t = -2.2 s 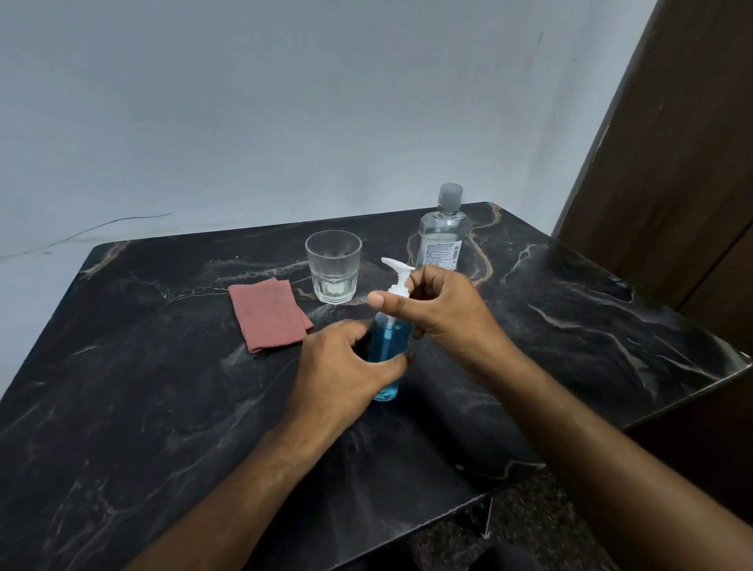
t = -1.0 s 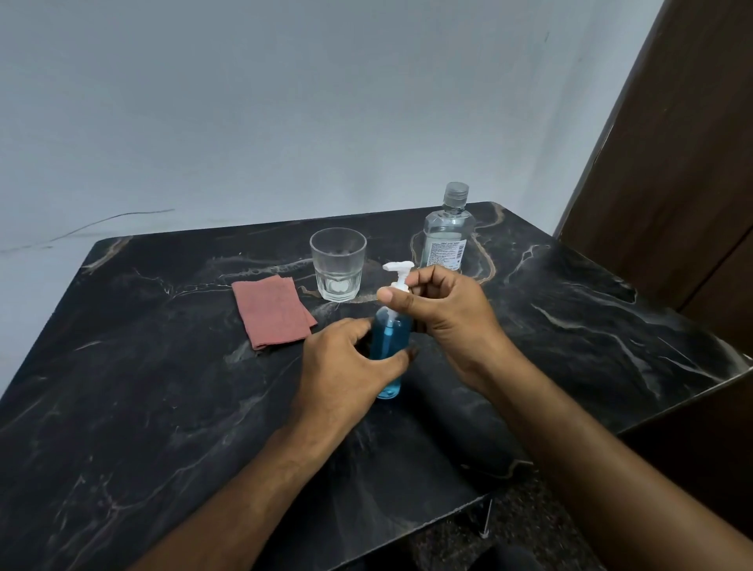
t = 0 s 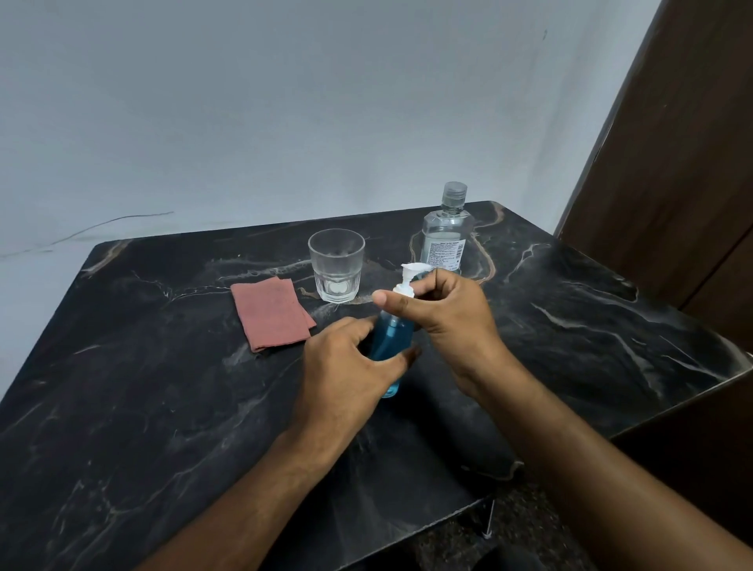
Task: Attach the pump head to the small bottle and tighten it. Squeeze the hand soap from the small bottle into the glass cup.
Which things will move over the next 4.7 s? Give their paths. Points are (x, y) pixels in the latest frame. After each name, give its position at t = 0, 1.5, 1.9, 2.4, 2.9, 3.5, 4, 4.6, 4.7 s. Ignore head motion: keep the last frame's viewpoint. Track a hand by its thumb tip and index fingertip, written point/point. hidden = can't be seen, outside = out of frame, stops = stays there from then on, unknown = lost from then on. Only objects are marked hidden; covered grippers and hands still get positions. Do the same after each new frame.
small blue soap bottle: (391, 346) (386, 350) (389, 351) (405, 354) (426, 321) (440, 321) (470, 353) stops
white pump head: (407, 280) (399, 281) (399, 280) (398, 283) (427, 249) (431, 253) (442, 282) stops
clear glass cup: (337, 266) (337, 266) (337, 266) (337, 266) (337, 266) (344, 267) (390, 309) stops
left hand: (417, 349)/(387, 350) (412, 345)/(388, 337) (417, 348)/(393, 339) (405, 352)/(407, 315) (373, 288)/(308, 242) (370, 274)/(321, 243) (402, 353)/(383, 271) stops
right hand: (377, 301)/(404, 293) (368, 305)/(392, 305) (371, 302)/(393, 298) (403, 338)/(393, 309) (420, 288)/(416, 284) (417, 290)/(444, 230) (437, 332)/(436, 246) (432, 338)/(428, 261) (434, 340)/(430, 258)

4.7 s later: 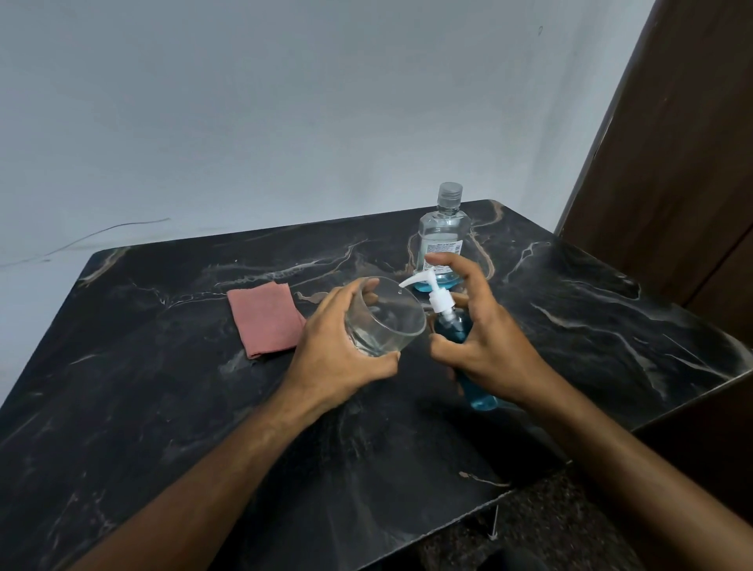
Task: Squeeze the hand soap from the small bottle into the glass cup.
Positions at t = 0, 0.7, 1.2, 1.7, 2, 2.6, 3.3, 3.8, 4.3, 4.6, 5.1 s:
small blue soap bottle: (466, 360) (473, 367) (468, 367) (469, 366) (467, 368) (463, 370) (451, 353) (445, 347) (436, 330) (405, 291) (384, 267)
white pump head: (434, 288) (440, 299) (434, 297) (435, 294) (434, 299) (432, 298) (440, 269) (445, 275) (451, 265) (411, 232) (387, 218)
clear glass cup: (382, 318) (383, 318) (381, 320) (379, 319) (378, 317) (373, 316) (357, 305) (337, 274) (331, 274) stops
left hand: (398, 358)/(379, 279) (398, 358)/(376, 281) (397, 360)/(375, 282) (394, 360)/(373, 281) (394, 358)/(370, 282) (393, 356)/(366, 280) (389, 317)/(339, 268) (359, 282)/(313, 247) (355, 294)/(310, 252) (328, 311)/(294, 266) (287, 302)/(295, 278)
right hand: (431, 344)/(424, 262) (438, 345)/(431, 280) (434, 348)/(425, 277) (436, 346)/(425, 275) (432, 351)/(424, 281) (429, 346)/(425, 277) (421, 325)/(450, 234) (428, 336)/(432, 287) (438, 321)/(441, 274) (405, 278)/(402, 250) (383, 254)/(386, 231)

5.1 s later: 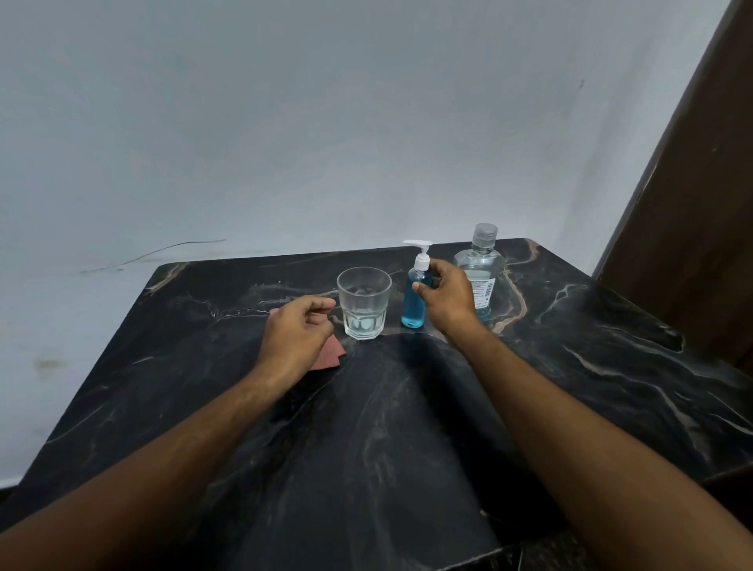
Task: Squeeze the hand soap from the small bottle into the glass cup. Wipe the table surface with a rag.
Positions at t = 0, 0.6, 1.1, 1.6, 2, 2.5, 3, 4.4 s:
folded pink rag: (326, 351) (326, 351) (308, 329) (371, 392) (510, 376) (487, 366) (455, 413) (415, 374)
left hand: (323, 325)/(332, 303) (314, 327)/(321, 302) (281, 341)/(290, 308) (336, 430)/(344, 380) (377, 425)/(365, 375) (372, 408)/(359, 359) (411, 441)/(398, 377) (300, 435)/(315, 394)
right hand: (415, 286)/(420, 265) (429, 302)/(435, 264) (273, 355)/(286, 312) (359, 427)/(364, 380) (497, 401)/(499, 366) (480, 391)/(481, 353) (454, 443)/(452, 394) (397, 392)/(400, 360)

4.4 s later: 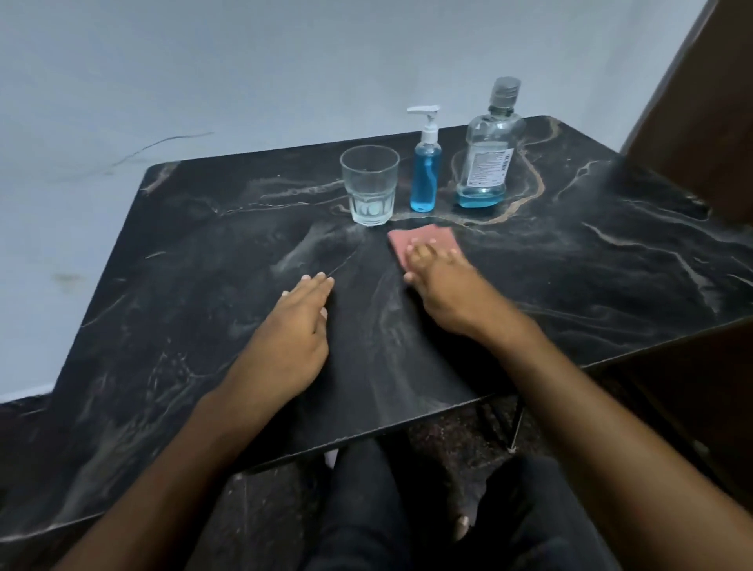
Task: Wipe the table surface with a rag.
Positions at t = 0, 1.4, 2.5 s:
folded pink rag: (426, 251) (342, 299) (298, 217)
left hand: (316, 309)/(327, 273) (296, 262)/(280, 234) (273, 248)/(257, 219)
right hand: (408, 267)/(410, 239) (348, 267)/(340, 271) (274, 237)/(295, 230)

